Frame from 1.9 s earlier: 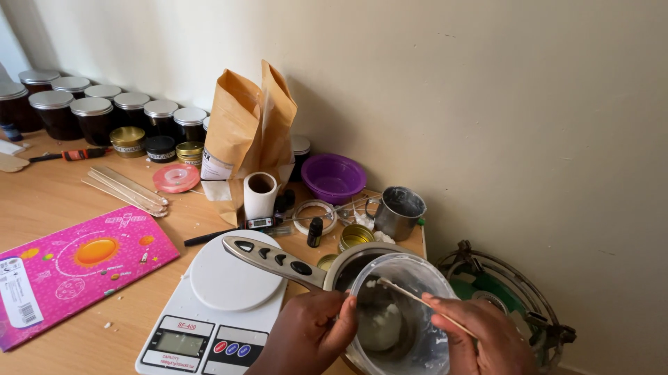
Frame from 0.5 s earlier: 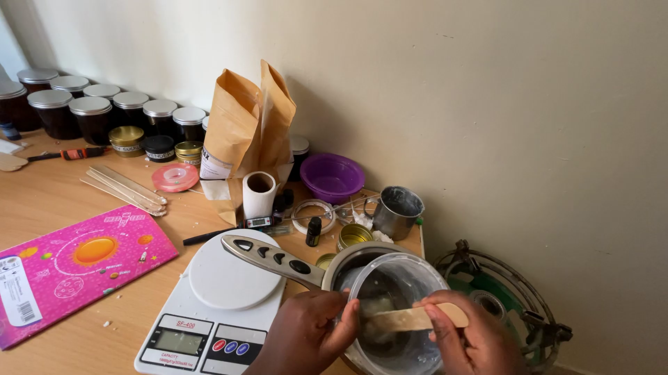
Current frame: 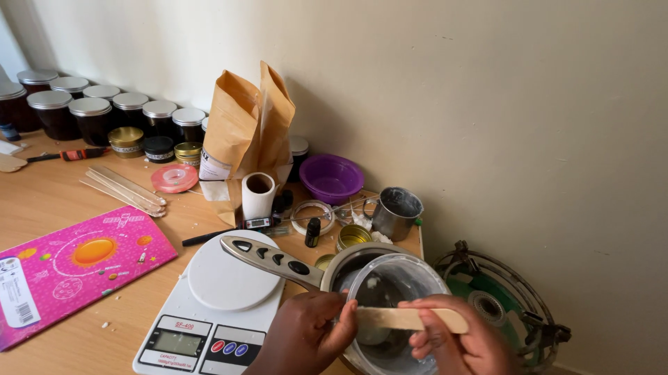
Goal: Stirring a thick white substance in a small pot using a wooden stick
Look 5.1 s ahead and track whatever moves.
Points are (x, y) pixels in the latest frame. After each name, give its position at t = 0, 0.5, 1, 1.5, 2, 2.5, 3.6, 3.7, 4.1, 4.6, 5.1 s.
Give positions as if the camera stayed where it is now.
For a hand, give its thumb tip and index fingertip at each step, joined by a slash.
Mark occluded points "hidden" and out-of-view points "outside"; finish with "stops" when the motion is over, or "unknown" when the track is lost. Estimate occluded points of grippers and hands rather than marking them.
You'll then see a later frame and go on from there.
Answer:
flat wooden stirring stick: (410, 319) (413, 300) (415, 312) (426, 299) (426, 300) (419, 299) (461, 308) (467, 303) (443, 273) (373, 270) (430, 296)
left hand: (355, 305)/(337, 326) (355, 303)/(331, 327) (355, 304)/(331, 327) (355, 305)/(334, 326) (356, 306)/(335, 327) (356, 305)/(332, 327) (356, 302)/(333, 328) (355, 303)/(332, 329) (358, 299)/(329, 334) (351, 295)/(324, 332) (348, 296)/(323, 329)
right hand: (426, 314)/(413, 307) (433, 321)/(420, 296) (436, 306)/(424, 301) (447, 305)/(435, 289) (442, 306)/(432, 292) (443, 316)/(429, 296) (490, 298)/(478, 299) (499, 289)/(487, 289) (469, 247)/(459, 250) (390, 256)/(380, 251) (450, 265)/(438, 276)

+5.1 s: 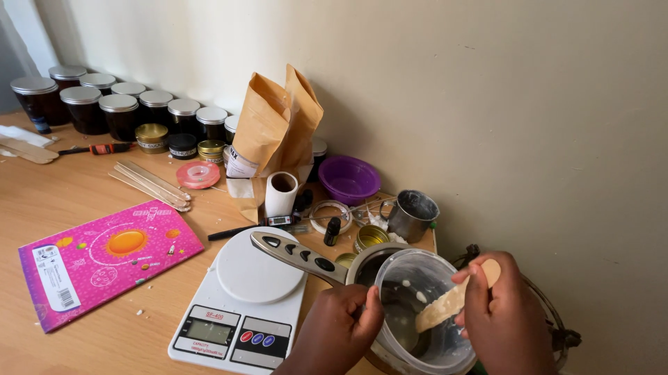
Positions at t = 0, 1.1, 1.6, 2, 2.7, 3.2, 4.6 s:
flat wooden stirring stick: (457, 296) (475, 326) (500, 335) (554, 348) (460, 333) (507, 353) (536, 330)
left hand: (379, 293)/(355, 323) (379, 300)/(360, 328) (381, 303)/(364, 329) (380, 304)/(362, 329) (378, 301)/(360, 329) (379, 303)/(362, 330) (382, 306)/(365, 331)
right hand: (477, 267)/(464, 277) (511, 324)/(506, 315) (537, 316)/(517, 324) (651, 350)/(641, 353) (500, 354)/(487, 357) (593, 359)/outside (620, 334)/(585, 331)

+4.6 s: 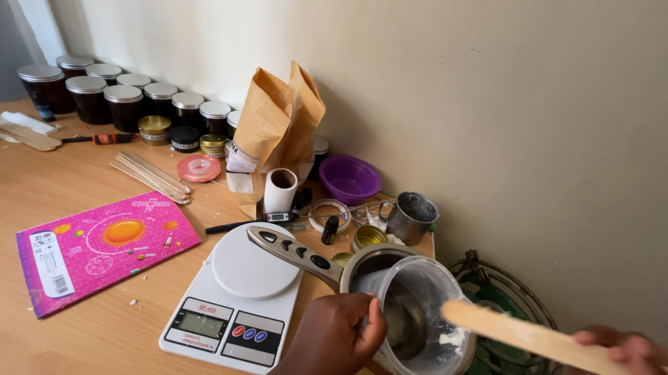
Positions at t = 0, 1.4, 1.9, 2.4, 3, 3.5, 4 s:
flat wooden stirring stick: (534, 337) hidden (491, 353) (472, 359) (431, 317) (430, 313) (446, 320)
left hand: (378, 305)/(360, 330) (376, 305)/(357, 329) (375, 307)/(357, 331) (378, 310)/(360, 332) (372, 304)/(359, 329) (370, 303)/(349, 330) (365, 300)/(346, 327)

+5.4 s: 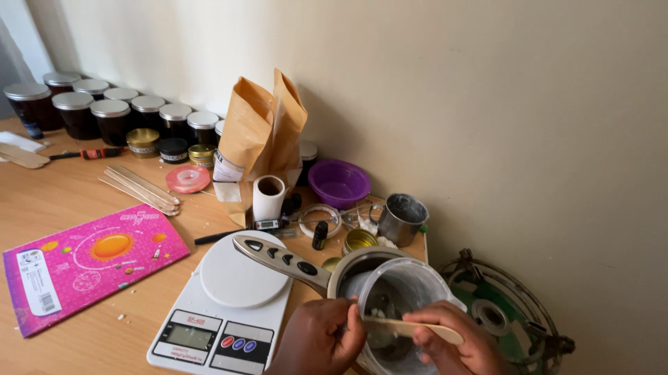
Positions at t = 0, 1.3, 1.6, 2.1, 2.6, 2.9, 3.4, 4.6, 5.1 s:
flat wooden stirring stick: (412, 328) (416, 338) (429, 314) (438, 312) (424, 333) (420, 322) (432, 312) (418, 319) (422, 309)
right hand: (420, 325)/(405, 318) (428, 333)/(417, 325) (440, 327)/(433, 311) (448, 319)/(442, 309) (438, 324)/(431, 321) (424, 330)/(417, 314) (443, 323)/(434, 308) (430, 334)/(418, 321) (447, 322)/(428, 315)

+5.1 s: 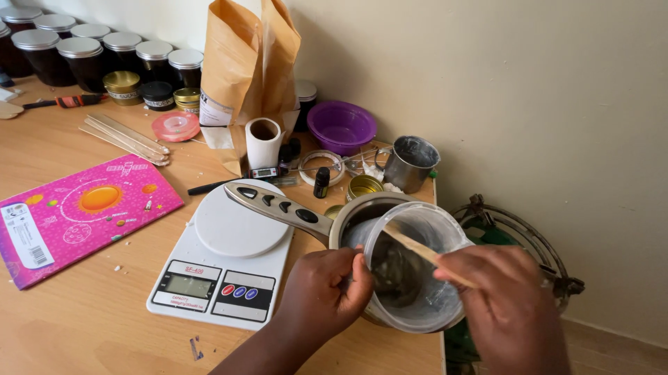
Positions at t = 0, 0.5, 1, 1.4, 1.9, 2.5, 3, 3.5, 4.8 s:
flat wooden stirring stick: (431, 256) (446, 257) (439, 267) (424, 285) (433, 264) (424, 270) (426, 261) (436, 254) (424, 275)
right hand: (458, 270)/(438, 262) (461, 266)/(454, 255) (457, 268)/(453, 263) (431, 288)/(423, 276) (449, 262)/(446, 257) (434, 271)/(430, 262) (445, 278)/(433, 265) (458, 265)/(445, 262) (432, 281)/(428, 271)

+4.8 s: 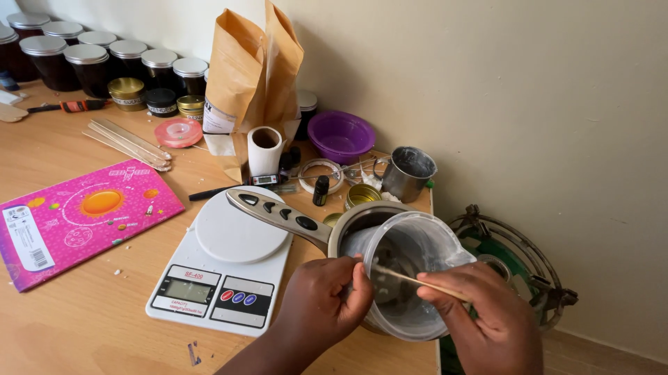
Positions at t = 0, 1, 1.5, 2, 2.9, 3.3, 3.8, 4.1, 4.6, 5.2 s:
flat wooden stirring stick: (421, 282) (471, 240) (424, 199) (413, 231) (462, 278) (457, 285) (436, 290) (428, 287) (420, 280) (425, 287)
clear plastic measuring jug: (416, 275) (411, 264) (404, 258) (407, 270) (416, 274) stops
left hand: (363, 267)/(344, 297) (354, 256)/(335, 289) (348, 241)/(324, 278) (351, 249)/(326, 284) (361, 263)/(339, 294) (363, 265)/(344, 293) (365, 265)/(342, 295) (365, 267)/(349, 296) stops
right hand: (428, 289)/(424, 278) (491, 225)/(485, 223) (437, 175)/(428, 177) (423, 239)/(412, 242) (483, 273)/(473, 260) (482, 284)/(484, 270) (453, 299)/(436, 286) (451, 290)/(423, 279) (431, 295)/(407, 278) (447, 290)/(422, 273)

